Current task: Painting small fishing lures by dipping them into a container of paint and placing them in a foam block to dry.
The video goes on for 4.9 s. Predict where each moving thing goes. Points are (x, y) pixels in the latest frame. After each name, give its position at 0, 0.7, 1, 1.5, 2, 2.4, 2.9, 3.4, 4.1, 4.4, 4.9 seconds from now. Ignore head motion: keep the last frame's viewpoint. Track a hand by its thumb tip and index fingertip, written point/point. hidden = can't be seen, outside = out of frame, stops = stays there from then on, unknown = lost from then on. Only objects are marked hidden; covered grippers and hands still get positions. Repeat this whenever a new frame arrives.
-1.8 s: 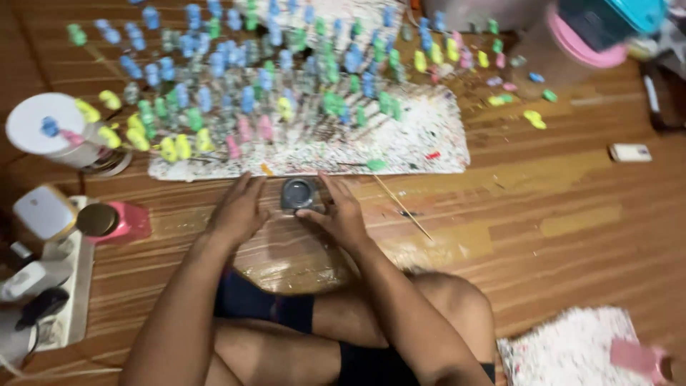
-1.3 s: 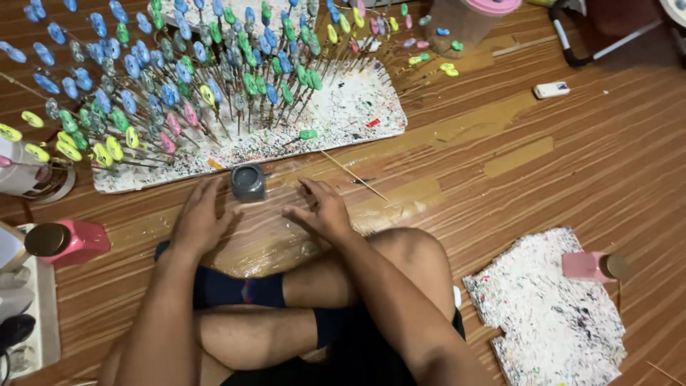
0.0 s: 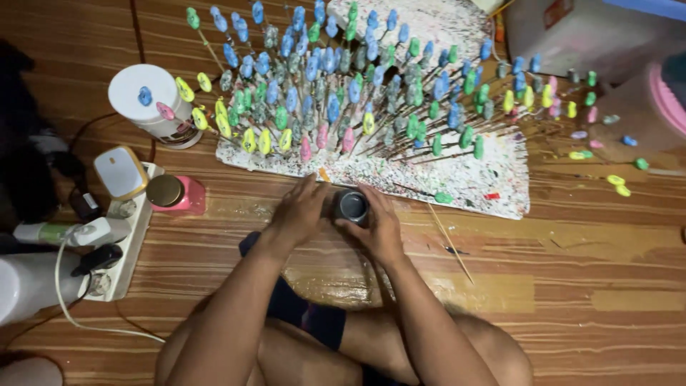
paint-stained stick with green end: (422, 192) (422, 192) (422, 192) (422, 192) (420, 191) (444, 195) (439, 221) (431, 212) (408, 176) (406, 184) (424, 184)
left hand: (326, 223)/(328, 186) (322, 219)/(326, 186) (322, 218)/(327, 185) (328, 205)/(326, 182) (329, 203)/(327, 178) (333, 199)/(334, 175) (357, 225)/(363, 210) (358, 215)/(355, 211) (349, 193)/(349, 192) (348, 193)/(350, 192) (354, 197)/(350, 194)
right hand: (337, 225)/(358, 188) (344, 221)/(363, 194) (346, 219)/(365, 192) (345, 221)/(365, 193) (392, 193)/(407, 195) (415, 187)/(402, 185) (420, 209)/(403, 201) (396, 202)/(385, 202) (369, 185)/(369, 189) (363, 192)/(362, 188) (371, 193)/(371, 193)

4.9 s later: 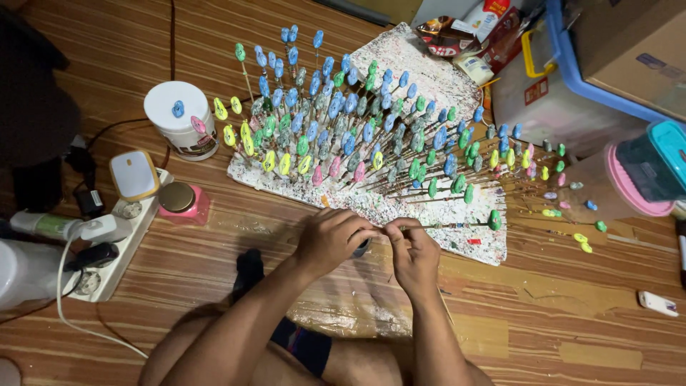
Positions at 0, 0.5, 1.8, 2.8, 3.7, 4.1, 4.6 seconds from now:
paint-stained stick with green end: (446, 225) (435, 218) (435, 232) (431, 222) stops
coral-red lure on a stick: hidden hidden hidden outside outside (489, 310) (394, 238)
left hand: (371, 230)/(366, 227) (362, 217)/(358, 216) (394, 246)/(385, 250) outside (480, 360)/(497, 336) (365, 292)/(375, 266) (380, 266)/(384, 249)
right hand: (389, 228)/(388, 229) (402, 215)/(403, 217) (421, 253)/(429, 247) outside outside (458, 312)/(451, 308) (373, 255)/(370, 251)

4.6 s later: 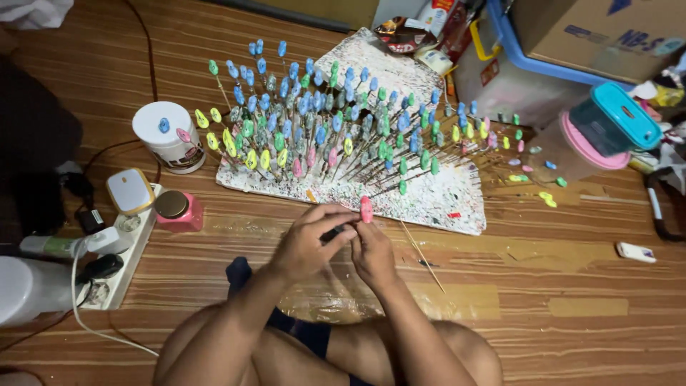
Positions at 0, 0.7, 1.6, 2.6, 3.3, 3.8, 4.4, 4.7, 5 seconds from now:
paint-stained stick with green end: (390, 197) (386, 195) (399, 231) (394, 228) (423, 240) (419, 245) stops
coral-red lure on a stick: (366, 210) (351, 194) (332, 193) (329, 194) (339, 221) stops
left hand: (353, 234)/(355, 219) (331, 215)/(334, 209) (321, 206)/(332, 200) (325, 207)/(333, 212) (338, 225)/(342, 231) (337, 226)/(344, 233) stops
right hand: (350, 231)/(347, 228) (366, 203)/(369, 203) (368, 228)/(361, 229) (361, 230)/(355, 228) (391, 230)/(384, 222) (383, 233)/(378, 226) (379, 232)/(375, 225) (378, 233)/(374, 228) (378, 236)/(375, 232)

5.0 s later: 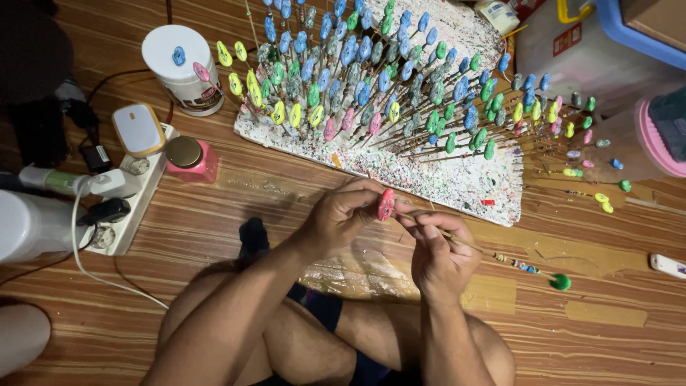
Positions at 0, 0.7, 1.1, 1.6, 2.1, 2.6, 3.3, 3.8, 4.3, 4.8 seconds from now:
paint-stained stick with green end: (482, 251) (488, 237) (433, 205) (429, 204) (482, 209) (481, 233) (478, 233) (476, 231) (486, 223) (444, 215)
coral-red lure on a stick: (386, 205) (379, 193) (370, 172) (374, 170) (383, 191) (380, 210) (377, 208) (378, 208) (372, 181) (238, 119)
left hand: (386, 209)/(392, 218) (378, 196)/(381, 205) (365, 183)/(371, 187) (367, 181)/(373, 183) (372, 192)/(386, 193) (384, 206)/(397, 209) (379, 204)/(390, 212) (382, 205)/(396, 205) (355, 191)/(369, 188) (238, 149)/(237, 139)
right hand: (428, 225)/(424, 220) (445, 211)/(440, 200) (396, 198)/(392, 196) (391, 200)/(388, 196) (452, 198)/(450, 196) (432, 227)/(427, 222) (422, 226)/(418, 221) (426, 222)/(424, 213) (456, 205)/(442, 198) (399, 201)/(390, 198)

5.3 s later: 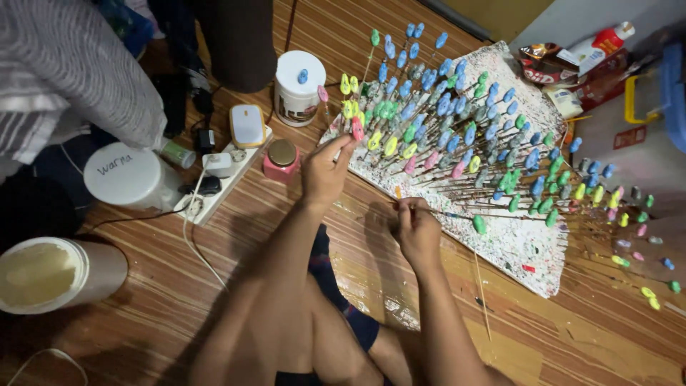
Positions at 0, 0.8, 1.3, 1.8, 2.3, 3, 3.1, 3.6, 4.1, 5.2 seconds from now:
small gray paint jar: (429, 234) (429, 234) (429, 234) (429, 234) (429, 234) (445, 238) stops
paint-stained stick with green end: (442, 213) (421, 202) (420, 202) (451, 218) (531, 262) (531, 265) (535, 267) (519, 252) (529, 255) (529, 255)
coral-red lure on a stick: (357, 130) (361, 137) (364, 140) (365, 140) (375, 146) stops
left hand: (353, 144)/(358, 139) (355, 147)/(360, 142) (360, 153)/(363, 148) (361, 153)/(365, 145) (373, 179)/(359, 178) (438, 257)/(455, 221) (439, 258)/(454, 224) (434, 254)/(433, 213) (456, 291)/(444, 284) outside
right hand: (399, 207)/(395, 210) (390, 203)/(387, 204) (387, 204)/(386, 204) (409, 208)/(404, 209) (488, 238)/(481, 233) (487, 241)/(487, 236) (487, 242)/(486, 240) (477, 238)/(475, 240) (495, 261)/(500, 257) outside

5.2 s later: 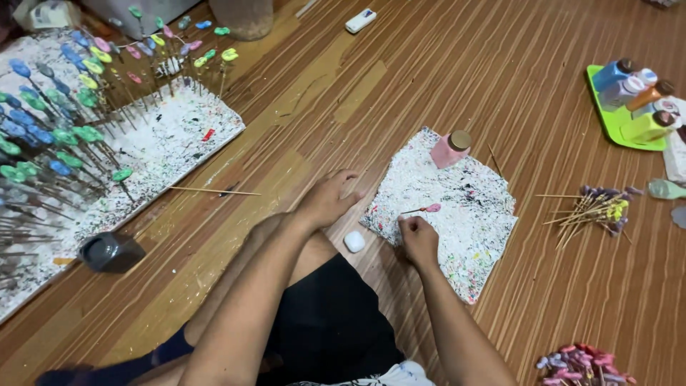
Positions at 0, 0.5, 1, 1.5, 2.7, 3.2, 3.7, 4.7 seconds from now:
paint-stained stick with green end: (128, 188) (128, 188) (128, 188) (128, 188) (137, 187) (122, 222) (109, 233) (81, 227)
light pink lure on a stick: (430, 209) (423, 204) (265, 161) (100, 241) outside outside outside outside
left hand: (358, 199)/(356, 178) (338, 199)/(337, 174) (172, 245)/(164, 224) (29, 310)/(20, 293) outside outside outside outside
right hand: (399, 222)/(403, 226) (409, 208)/(404, 208) (239, 186)/(244, 194) (92, 273)/(97, 275) (115, 208)/(119, 216) (105, 249)/(108, 256) (89, 260)/(107, 269) (53, 236)/(37, 244)

